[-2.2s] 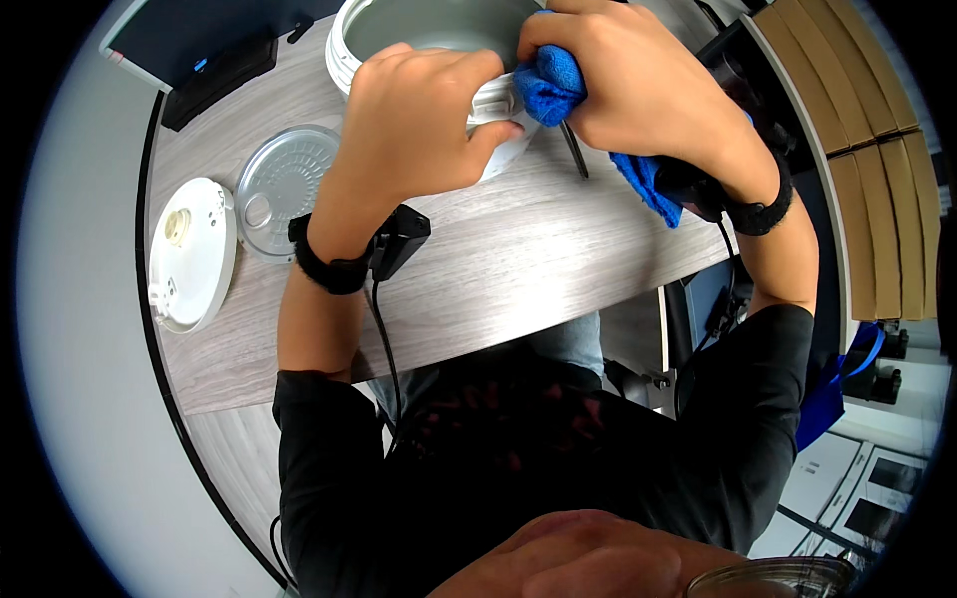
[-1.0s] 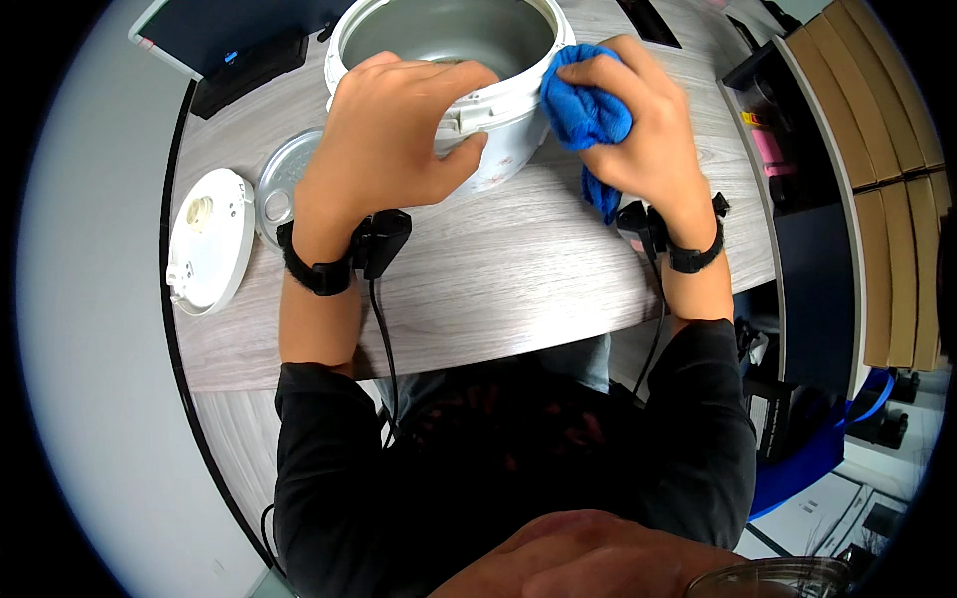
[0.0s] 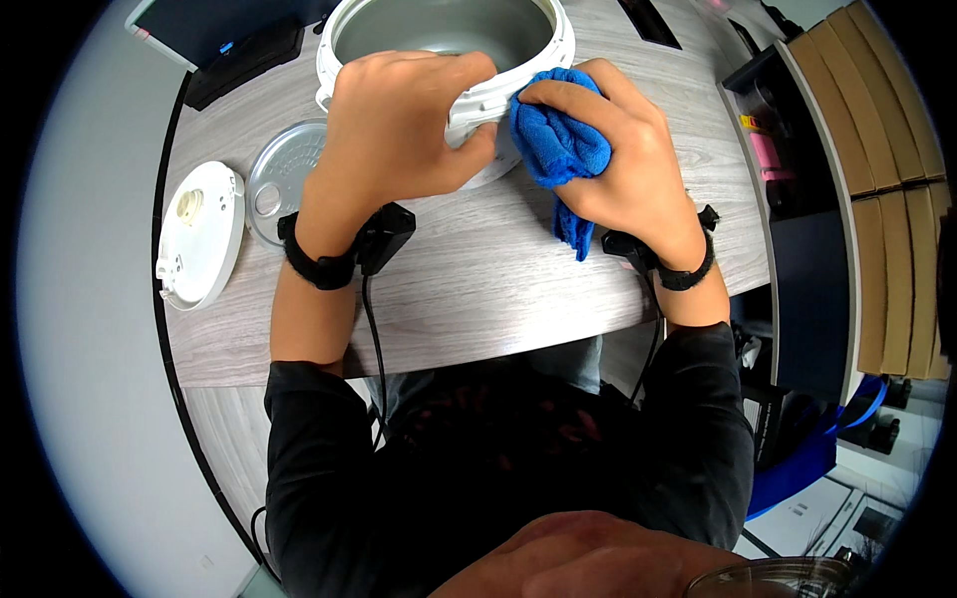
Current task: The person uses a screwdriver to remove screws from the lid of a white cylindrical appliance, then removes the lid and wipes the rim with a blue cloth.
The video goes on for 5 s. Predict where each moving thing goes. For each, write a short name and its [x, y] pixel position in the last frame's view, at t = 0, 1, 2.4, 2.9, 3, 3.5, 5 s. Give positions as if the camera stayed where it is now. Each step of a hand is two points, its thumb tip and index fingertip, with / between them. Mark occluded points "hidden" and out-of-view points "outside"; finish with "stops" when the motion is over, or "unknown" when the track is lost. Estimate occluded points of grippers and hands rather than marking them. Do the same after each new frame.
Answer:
blue cloth: [562, 144] [595, 118] [593, 109] [595, 103] [595, 105] [569, 146] [576, 139]
left hand: [474, 119]/[486, 84] [487, 116]/[479, 80] [482, 118]/[474, 86] [479, 119]/[470, 87] [479, 119]/[469, 87] [489, 122]/[482, 82] [475, 139]/[479, 76]
right hand: [548, 148]/[528, 97] [591, 134]/[559, 80] [577, 122]/[560, 69] [576, 104]/[563, 58] [574, 109]/[561, 61] [566, 157]/[532, 104] [569, 146]/[550, 94]

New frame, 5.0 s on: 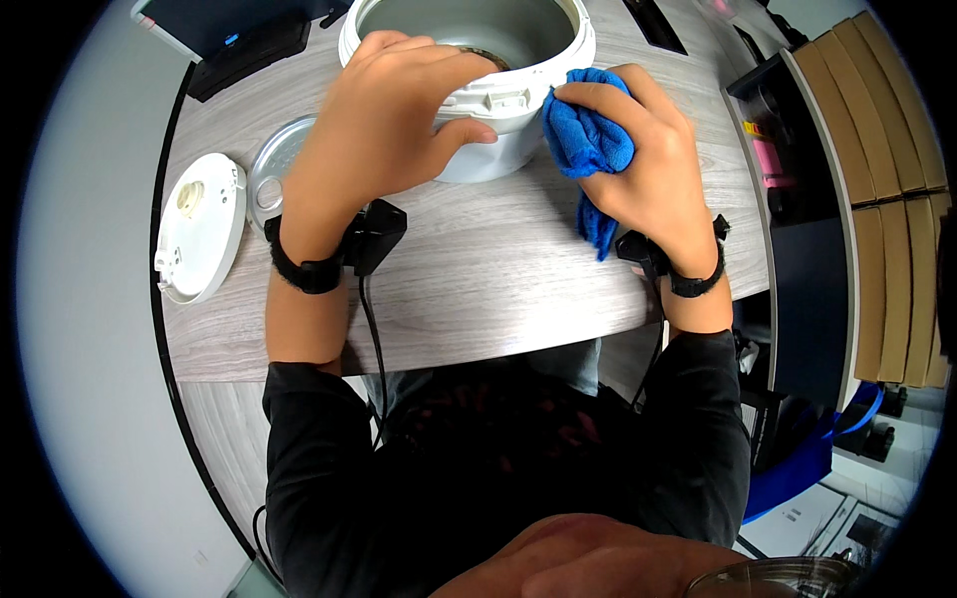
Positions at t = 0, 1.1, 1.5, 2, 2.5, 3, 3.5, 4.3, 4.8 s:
white cylindrical rice cooker body: [473, 42] [467, 40] [458, 47] [465, 47] [475, 52] [473, 49] [466, 46] [446, 48] [445, 53]
blue cloth: [588, 139] [561, 153] [562, 154] [557, 154] [540, 177] [533, 183] [535, 181] [564, 159] [555, 162]
left hand: [485, 137]/[491, 72] [484, 120]/[498, 68] [481, 125]/[495, 75] [482, 124]/[496, 76] [471, 124]/[518, 77] [464, 126]/[504, 79] [480, 137]/[479, 87] [484, 150]/[481, 92] [470, 141]/[484, 90]
right hand: [579, 147]/[564, 93] [551, 162]/[522, 107] [551, 160]/[526, 112] [548, 162]/[527, 111] [539, 177]/[512, 140] [538, 175]/[510, 153] [539, 173]/[512, 156] [552, 155]/[526, 122] [544, 159]/[522, 129]

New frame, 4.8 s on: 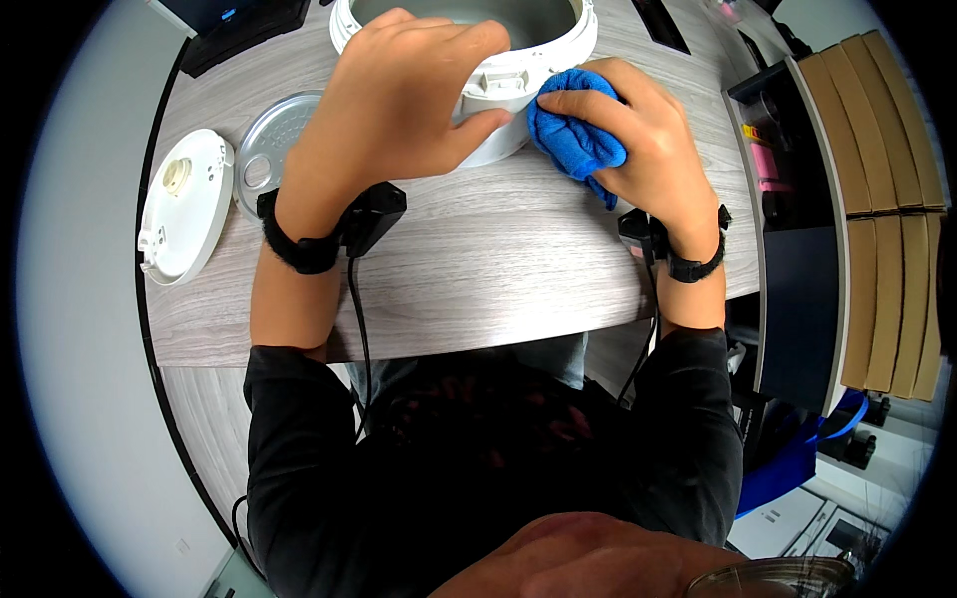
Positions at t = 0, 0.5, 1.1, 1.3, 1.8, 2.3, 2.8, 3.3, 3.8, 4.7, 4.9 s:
white cylindrical rice cooker body: [470, 15] [475, 12] [473, 16] [474, 15] [467, 13] [457, 17] [464, 19] [452, 17] [456, 7] stops
blue cloth: [576, 139] [557, 149] [557, 149] [543, 153] [588, 141] [572, 143] [573, 146] [570, 143] [607, 105] [600, 110] [599, 108]
left hand: [487, 110]/[508, 57] [483, 104]/[512, 53] [484, 101]/[518, 48] [485, 99]/[518, 49] [465, 111]/[487, 62] [472, 114]/[492, 61] [490, 103]/[507, 61] [472, 110]/[500, 56] [464, 93]/[493, 50] [499, 94]/[486, 57] [485, 93]/[481, 54]
right hand: [562, 136]/[545, 101] [556, 142]/[534, 120] [546, 161]/[523, 99] [538, 164]/[515, 98] [579, 154]/[552, 92] [558, 153]/[538, 92] [562, 154]/[542, 92] [557, 150]/[533, 88] [590, 111]/[572, 58] [581, 117]/[564, 64] [581, 113]/[566, 60]

